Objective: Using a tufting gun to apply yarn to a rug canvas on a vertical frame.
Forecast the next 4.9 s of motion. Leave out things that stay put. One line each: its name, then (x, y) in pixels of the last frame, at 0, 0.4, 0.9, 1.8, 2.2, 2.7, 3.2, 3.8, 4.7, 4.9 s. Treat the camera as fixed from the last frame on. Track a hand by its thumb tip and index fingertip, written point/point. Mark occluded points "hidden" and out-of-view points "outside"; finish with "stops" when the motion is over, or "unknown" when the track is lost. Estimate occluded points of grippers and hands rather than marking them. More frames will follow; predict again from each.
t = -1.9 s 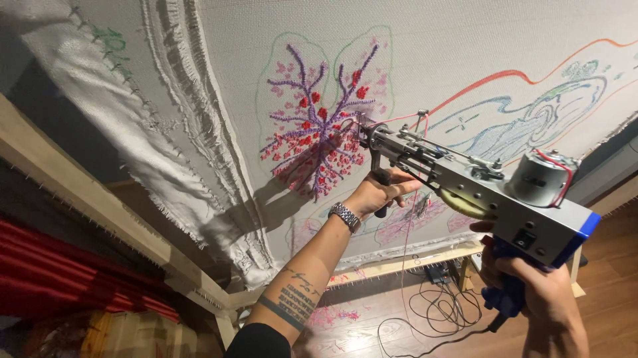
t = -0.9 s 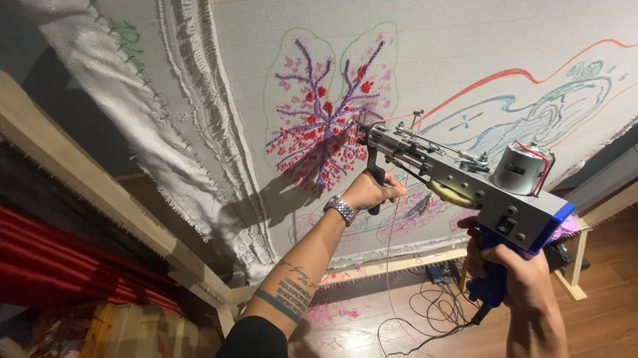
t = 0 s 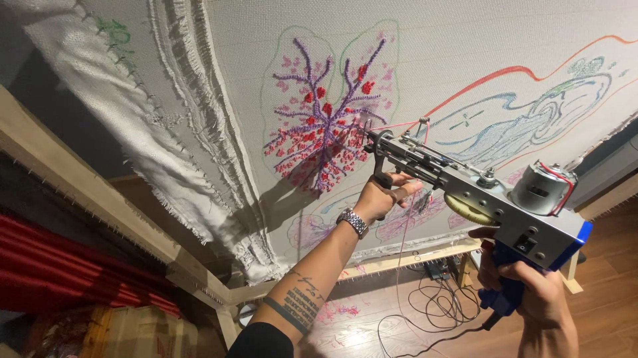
silver and blue tufting gun: (485, 202) (487, 203) (483, 197) (435, 181) (450, 181) (500, 200) (490, 204) (467, 194) (441, 184) (436, 184)
left hand: (417, 188)/(416, 185) (418, 193)/(416, 193) (414, 186)/(413, 186) (386, 155)/(389, 156) (402, 166)/(400, 163) (428, 182)/(425, 171) (419, 194)/(419, 192) (412, 185)/(411, 182) (395, 167)/(390, 162) (393, 165)/(388, 160)
right hand: (504, 271)/(487, 240) (507, 272)/(491, 242) (501, 265)/(478, 229) (434, 238)/(432, 217) (460, 245)/(455, 216) (517, 270)/(498, 229) (504, 275)/(480, 236) (484, 260)/(459, 224) (440, 238)/(442, 237) (430, 237)/(437, 240)

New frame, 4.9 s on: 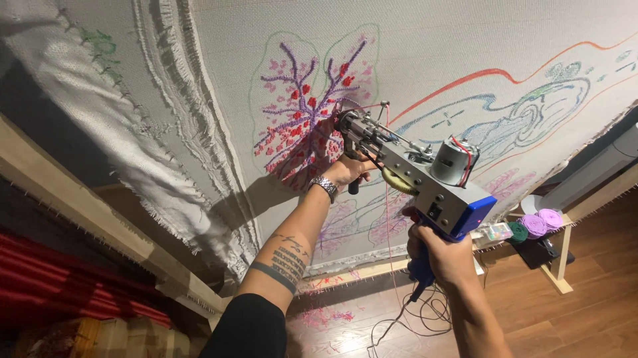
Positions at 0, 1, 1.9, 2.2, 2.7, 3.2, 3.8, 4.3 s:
silver and blue tufting gun: (419, 181) (435, 179) (509, 211) (502, 212) (495, 214) (479, 216) (467, 210) (457, 200)
left hand: (379, 165)/(375, 161) (388, 165)/(386, 164) (355, 140)/(345, 137) (336, 127)/(330, 122) (332, 140)/(332, 140) (331, 130)/(330, 128) (332, 135)/(335, 114) (365, 180)/(363, 164)
right hand: (411, 228)/(417, 231) (438, 231)/(430, 209) (514, 275)/(496, 240) (503, 277)/(489, 244) (495, 278)/(480, 244) (485, 281)/(467, 245) (478, 275)/(460, 239) (468, 259)/(452, 230)

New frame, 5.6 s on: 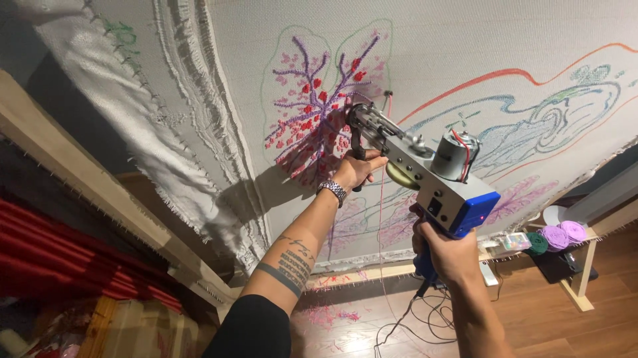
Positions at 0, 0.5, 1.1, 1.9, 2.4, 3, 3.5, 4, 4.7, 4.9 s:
silver and blue tufting gun: (421, 177) (436, 179) (493, 198) (470, 190) (446, 182) (429, 180) (453, 181) (495, 199) (478, 197) (473, 193)
left hand: (387, 161)/(379, 156) (393, 160)/(389, 158) (419, 181)/(425, 183) (413, 189)/(414, 188) (405, 173)/(399, 165) (393, 161)/(388, 164) (399, 167)/(403, 163) (425, 193)/(425, 191) (413, 202)/(415, 199) (408, 199)/(409, 195)
right hand: (410, 224)/(420, 224) (436, 231)/(434, 214) (499, 265)/(483, 230) (481, 256)/(461, 223) (451, 234)/(458, 239) (434, 233)/(435, 217) (463, 235)/(460, 216) (513, 267)/(493, 232) (496, 262)/(472, 226) (488, 256)/(466, 222)

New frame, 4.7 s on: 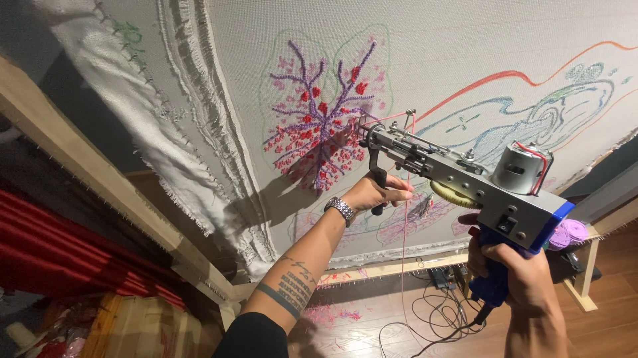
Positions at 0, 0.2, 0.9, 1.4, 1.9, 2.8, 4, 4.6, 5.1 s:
silver and blue tufting gun: (473, 191) (467, 186) (461, 185) (483, 198) (468, 195) (472, 200) (438, 186) (427, 179) (443, 179)
left hand: (409, 197)/(410, 193) (404, 194)/(405, 190) (398, 181)/(398, 171) (349, 126)/(357, 129) (370, 184)/(379, 177) (404, 185)/(403, 184) (385, 165)/(387, 160) (378, 157)/(383, 165) (384, 166)/(392, 160)
right hand: (489, 253)/(466, 219) (481, 248)/(460, 215) (472, 246)/(456, 218) (494, 262)/(476, 229) (477, 256)/(461, 226) (481, 263)/(467, 235) (439, 240)/(437, 218) (425, 232)/(422, 216) (446, 236)/(444, 215)

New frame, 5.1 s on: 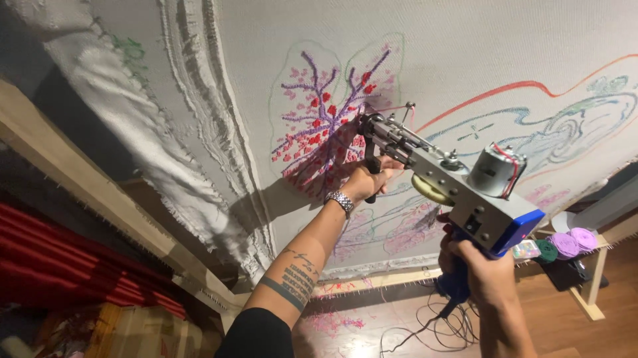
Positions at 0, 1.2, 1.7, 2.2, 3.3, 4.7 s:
silver and blue tufting gun: (452, 190) (505, 216) (503, 219) (492, 210) (447, 190) (497, 214)
left hand: (391, 175)/(399, 169) (424, 203)/(428, 205) (420, 195)/(421, 202) (418, 193)/(421, 193) (405, 171)/(400, 170) (430, 195)/(433, 201)
right hand: (455, 248)/(453, 226) (523, 285)/(502, 251) (519, 286)/(499, 262) (500, 274)/(476, 241) (441, 246)/(440, 243) (512, 290)/(488, 250)

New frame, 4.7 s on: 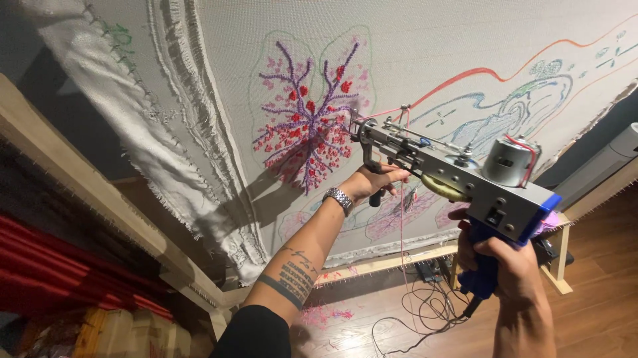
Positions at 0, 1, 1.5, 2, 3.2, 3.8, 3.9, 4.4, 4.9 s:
silver and blue tufting gun: (463, 185) (432, 180) (411, 181) (416, 176) (481, 208) (490, 225) (490, 225) (484, 224) (479, 223)
left hand: (405, 175)/(407, 181) (389, 172)/(387, 173) (374, 167)/(373, 167) (374, 159)/(375, 155) (377, 162)/(371, 155) (340, 123)/(338, 119) (338, 125)/(337, 124) (346, 121)/(343, 117) (349, 135)/(350, 120)
right hand: (478, 248)/(456, 216) (434, 236)/(438, 234) (411, 227)/(405, 216) (409, 223)/(404, 207) (480, 270)/(470, 238) (489, 286)/(473, 252) (491, 285)/(474, 252) (485, 285)/(471, 256) (484, 284)/(471, 258)

